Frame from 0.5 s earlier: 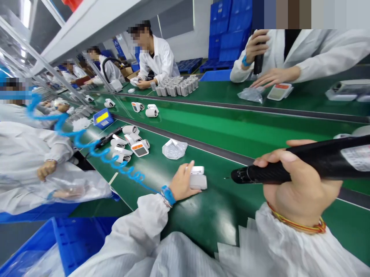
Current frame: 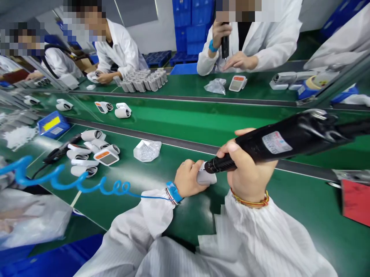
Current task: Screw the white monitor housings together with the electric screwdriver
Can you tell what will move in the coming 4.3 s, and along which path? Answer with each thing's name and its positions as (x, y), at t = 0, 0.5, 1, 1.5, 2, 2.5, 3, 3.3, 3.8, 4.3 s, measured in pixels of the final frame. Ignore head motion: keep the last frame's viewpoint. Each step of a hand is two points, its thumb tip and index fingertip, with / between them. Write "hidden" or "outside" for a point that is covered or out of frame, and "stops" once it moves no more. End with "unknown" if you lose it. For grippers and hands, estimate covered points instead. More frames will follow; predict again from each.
black electric screwdriver: (275, 142) (261, 143) (253, 142) (292, 147) (301, 144) (269, 148) (276, 148) (251, 147) (245, 149) (248, 151)
white wrist monitor with gray cuff: (206, 175) (202, 177) (202, 177) (193, 147) (208, 107) stops
left hand: (208, 183)/(203, 163) (210, 182)/(205, 163) (210, 182)/(204, 163) (199, 160)/(191, 139) (177, 141)/(175, 136) (152, 153)/(152, 155) (159, 154)/(160, 155) (199, 176)/(194, 175) (196, 173)/(192, 174) (195, 173)/(192, 173)
right hand: (228, 142)/(236, 134) (218, 143)/(225, 138) (211, 144)/(216, 144) (264, 135)/(273, 131) (263, 134)/(273, 130) (239, 140)/(249, 134) (240, 140)/(248, 134) (219, 144)/(225, 139) (213, 147)/(220, 140) (213, 149)/(220, 142)

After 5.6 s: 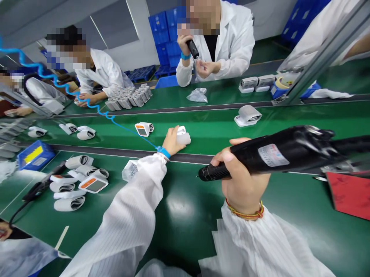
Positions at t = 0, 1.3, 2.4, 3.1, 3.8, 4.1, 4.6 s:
black electric screwdriver: (266, 155) (235, 159) (269, 155) (274, 157) (257, 161) (256, 162) (240, 167)
white wrist monitor with gray cuff: (183, 136) (182, 202) (180, 184) (188, 135) stops
left hand: (185, 148)/(179, 127) (200, 198)/(195, 175) (195, 191)/(190, 162) (151, 164)/(152, 162) (141, 170)/(141, 171) (138, 168)/(137, 166) (186, 177)/(184, 177)
right hand: (224, 151)/(232, 143) (200, 161)/(207, 152) (230, 148)/(238, 142) (235, 149)/(243, 142) (221, 154)/(230, 147) (221, 155)/(229, 147) (205, 164)/(213, 154)

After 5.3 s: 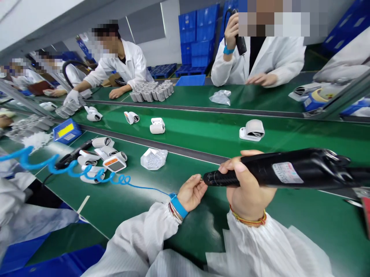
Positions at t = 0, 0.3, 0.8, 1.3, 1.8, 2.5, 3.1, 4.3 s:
black electric screwdriver: (277, 171) (278, 171) (286, 171) (301, 170) (319, 175) (281, 162) (273, 164) (333, 169)
white wrist monitor with gray cuff: (157, 125) (157, 125) (157, 125) (175, 127) (212, 166) (214, 183) (214, 182) (229, 125)
left hand: (200, 176)/(198, 176) (199, 177)/(198, 176) (193, 160)/(191, 155) (172, 137)/(172, 118) (203, 181)/(207, 160) (210, 197)/(212, 176) (210, 197)/(213, 177) (213, 129)/(206, 123)
right hand: (236, 161)/(243, 152) (235, 162)/(243, 154) (240, 161)/(248, 153) (251, 158)/(259, 150) (268, 159)/(277, 152) (238, 156)/(245, 149) (231, 158)/(240, 154) (278, 152)/(287, 147)

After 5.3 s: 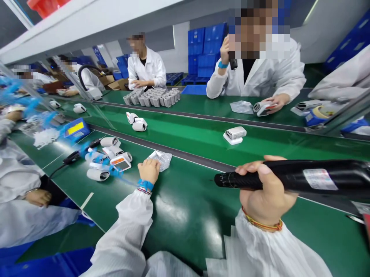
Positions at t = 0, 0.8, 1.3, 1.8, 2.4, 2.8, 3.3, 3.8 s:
black electric screwdriver: (298, 176) (279, 176) (262, 174) (255, 175) (261, 175) (278, 174) (288, 173) (315, 181)
white wrist monitor with gray cuff: (139, 125) (139, 125) (139, 125) (139, 125) (139, 125) (170, 129) (178, 128) (228, 181)
left hand: (159, 163)/(158, 165) (201, 192)/(197, 194) (206, 196)/(200, 196) (204, 194)/(199, 194) (208, 200)/(205, 190) (172, 145)/(171, 126) (174, 138)/(175, 122) (216, 207)/(219, 172)
right hand: (261, 165)/(268, 159) (242, 168)/(249, 161) (228, 170)/(232, 163) (222, 171)/(227, 163) (225, 171)/(231, 163) (239, 167)/(244, 161) (248, 164)/(255, 159) (274, 168)/(281, 160)

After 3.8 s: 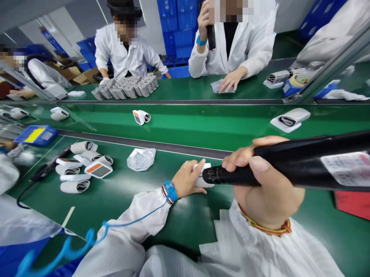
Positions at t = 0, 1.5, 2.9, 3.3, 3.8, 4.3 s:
black electric screwdriver: (295, 164) (252, 151) (324, 157) (285, 156) (273, 159) (234, 160)
white wrist monitor with gray cuff: (204, 176) (199, 185) (211, 112) stops
left hand: (206, 193)/(204, 159) (209, 191)/(205, 168) unknown
right hand: (250, 154)/(258, 143) (211, 152)/(219, 150) (276, 141)/(285, 134) (254, 144)/(263, 137) (241, 150)/(250, 141) (203, 160)/(209, 151)

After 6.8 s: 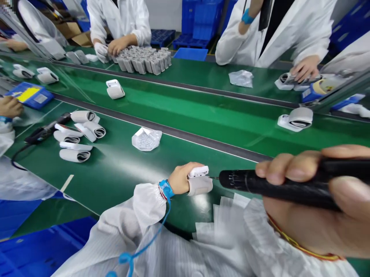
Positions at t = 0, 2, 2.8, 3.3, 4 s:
white wrist monitor with orange label: (199, 181) (200, 119) (217, 105) stops
left hand: (204, 182)/(205, 168) (197, 115)/(198, 118) (151, 141)/(152, 140) (150, 138)/(150, 140) (200, 161)/(201, 158)

